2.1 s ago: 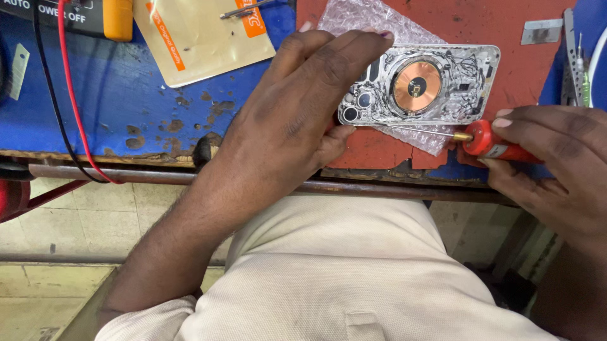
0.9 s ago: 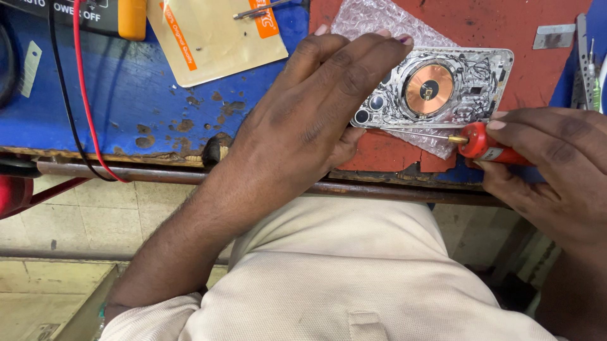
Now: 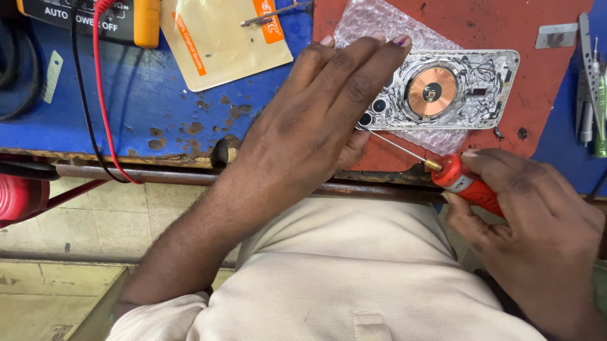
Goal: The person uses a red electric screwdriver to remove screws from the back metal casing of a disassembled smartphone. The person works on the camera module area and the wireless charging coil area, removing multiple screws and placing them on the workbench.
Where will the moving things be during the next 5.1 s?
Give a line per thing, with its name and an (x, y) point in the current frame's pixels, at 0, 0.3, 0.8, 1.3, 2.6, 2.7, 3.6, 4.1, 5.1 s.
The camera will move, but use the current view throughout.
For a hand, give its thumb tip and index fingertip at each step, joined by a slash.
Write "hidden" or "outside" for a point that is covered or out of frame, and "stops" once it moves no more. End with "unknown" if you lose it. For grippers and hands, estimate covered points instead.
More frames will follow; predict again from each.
silver smartphone casing with copper coil: (433, 90) (433, 89) (441, 62) (437, 65) (434, 64) (435, 64) (434, 63) (434, 63) (429, 77)
red electric screwdriver: (462, 182) (457, 180) (475, 198) (482, 182) (482, 180) (483, 175) (476, 164) (477, 164) (534, 163)
left hand: (360, 135)/(392, 56) (362, 135)/(393, 53) (381, 139)/(393, 64) (377, 137)/(393, 67) (386, 132)/(400, 65) (383, 132)/(398, 64) (383, 133)/(399, 65) (382, 138)/(395, 64) (378, 131)/(397, 80)
right hand: (458, 202)/(475, 160) (454, 193)/(472, 154) (454, 214)/(493, 175) (464, 190)/(503, 165) (463, 190)/(502, 157) (460, 186)/(503, 153) (463, 171)/(499, 142) (462, 170)/(499, 141) (506, 157)/(561, 137)

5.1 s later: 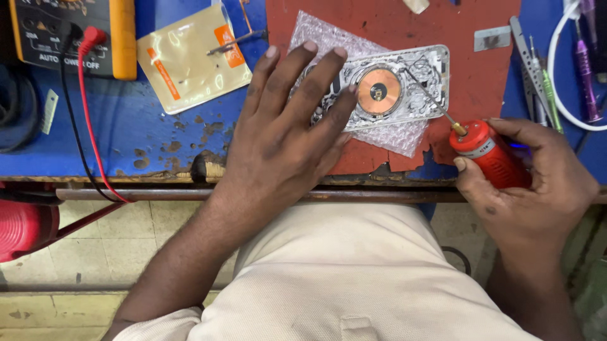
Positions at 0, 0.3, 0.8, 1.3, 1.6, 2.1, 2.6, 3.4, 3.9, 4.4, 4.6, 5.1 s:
silver smartphone casing with copper coil: (377, 90) (378, 80) (371, 75) (366, 74) (365, 76) (381, 84) (390, 77) (390, 77) (390, 77) (390, 77) (398, 77) (401, 82)
red electric screwdriver: (484, 154) (488, 146) (518, 150) (505, 149) (505, 147) (525, 152) (419, 228) (373, 259) (480, 182) (505, 145) (506, 146) (498, 139)
left hand: (343, 140)/(348, 95) (340, 130)/(350, 111) (335, 131)/(339, 87) (325, 118)/(333, 90) (327, 119)/(336, 91) (349, 122)/(353, 72) (350, 199)/(337, 192) (265, 223)/(261, 244) (195, 128)/(209, 118) (313, 126)/(311, 65) (348, 121)/(358, 29) (359, 140)/(360, 46)
right hand: (460, 152)/(501, 129) (464, 147)/(505, 120) (494, 151)/(540, 125) (481, 151)/(522, 128) (482, 154)/(527, 126) (494, 147)/(548, 119) (407, 251)/(398, 195) (384, 283)/(352, 237) (451, 204)/(505, 163) (486, 155)/(528, 118) (487, 155)/(530, 121) (479, 150)/(518, 117)

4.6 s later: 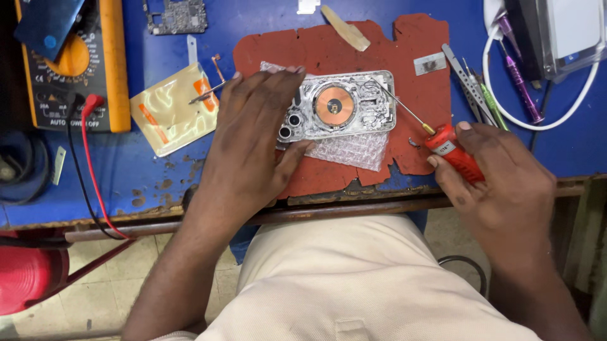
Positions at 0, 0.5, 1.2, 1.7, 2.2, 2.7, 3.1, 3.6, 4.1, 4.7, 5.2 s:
red electric screwdriver: (450, 151) (443, 145) (444, 147) (442, 147) (439, 145) (432, 138) (428, 138) (428, 138) (422, 135) (448, 137) (458, 146)
left hand: (309, 144)/(297, 72) (324, 159)/(303, 84) (324, 164)/(301, 87) (323, 162)/(301, 87) (321, 160)/(299, 85) (322, 159)/(299, 89) (322, 162)/(299, 88) (322, 162)/(298, 89) (321, 162)/(297, 89) (322, 161)/(298, 87) (322, 160)/(299, 84)
right hand: (437, 160)/(463, 127) (430, 156)/(454, 125) (426, 152)/(451, 123) (428, 154)/(450, 122) (426, 156)/(448, 124) (420, 149)/(441, 116) (417, 151)/(437, 115) (415, 150)/(434, 118) (410, 148)/(429, 115) (433, 147)/(457, 115) (445, 153)/(467, 127)

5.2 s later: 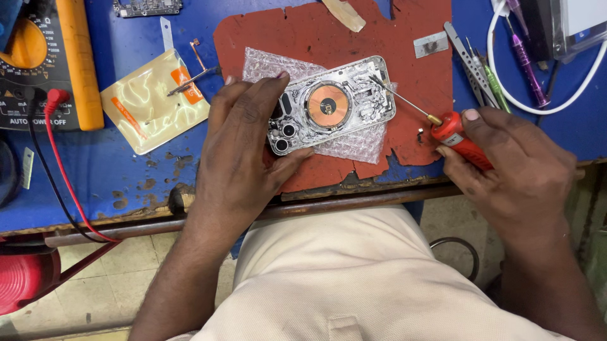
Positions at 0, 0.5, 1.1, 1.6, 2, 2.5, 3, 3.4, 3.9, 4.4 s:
red electric screwdriver: (458, 138) (460, 140) (460, 144) (463, 146) (463, 150) (467, 152) (465, 157) (461, 155) (460, 156) (455, 160)
right hand: (444, 145)/(468, 118) (447, 146)/(470, 116) (449, 151)/(469, 120) (451, 154)/(472, 124) (452, 158)/(475, 130) (451, 161)/(475, 126) (452, 165)/(477, 139) (449, 162)/(473, 137) (446, 165)/(470, 138) (439, 169)/(462, 135)

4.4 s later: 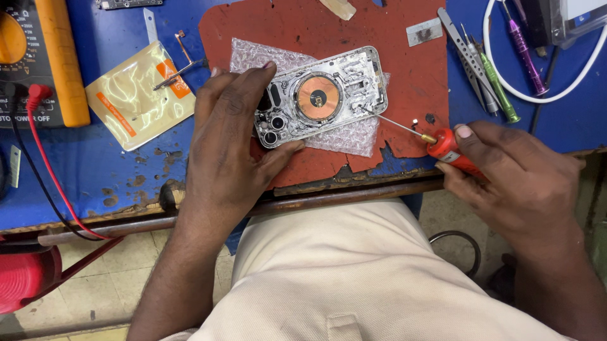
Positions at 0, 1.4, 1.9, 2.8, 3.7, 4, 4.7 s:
silver smartphone casing with copper coil: (320, 97) (319, 99) (319, 98) (320, 98) (336, 95) stops
red electric screwdriver: (452, 153) (460, 140) (451, 143) (450, 139) (364, 239) (341, 267) (319, 284)
left hand: (303, 150)/(272, 69) (303, 151)/(269, 68) (303, 150)/(271, 68) (303, 149)/(271, 68) (273, 224)/(266, 221) (232, 264)/(225, 263) (199, 279)/(190, 295)
right hand: (437, 164)/(459, 128) (454, 149)/(469, 119) (443, 149)/(456, 120) (442, 149)/(455, 118) (361, 264)/(348, 213) (341, 293)/(315, 244) (332, 312)/(299, 264)

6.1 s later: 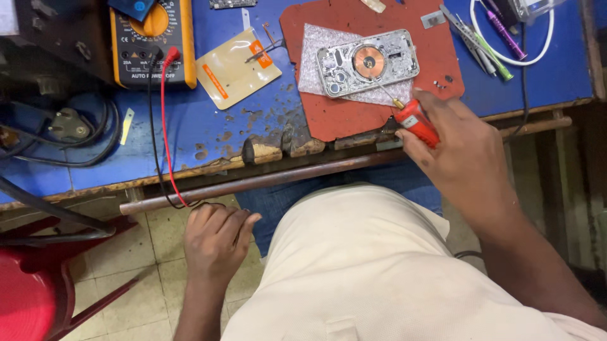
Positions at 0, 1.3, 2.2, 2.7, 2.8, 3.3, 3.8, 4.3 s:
red electric screwdriver: (415, 122) (355, 207) (493, 15) (494, 11) (492, 13) (480, 15) (459, 11) (452, 11)
left hand: (255, 214)/(247, 213) (267, 215)/(255, 217) (224, 198)/(227, 191) (303, 96)/(313, 85) (313, 84)/(320, 72) (317, 59)/(334, 33) (341, 68)/(343, 19) (347, 85)/(340, 21)
right hand: (400, 136)/(418, 92) (363, 233)/(342, 194) (509, 45)/outside (505, 39)/outside (505, 39)/outside (492, 39)/outside (466, 36)/outside (461, 34)/outside

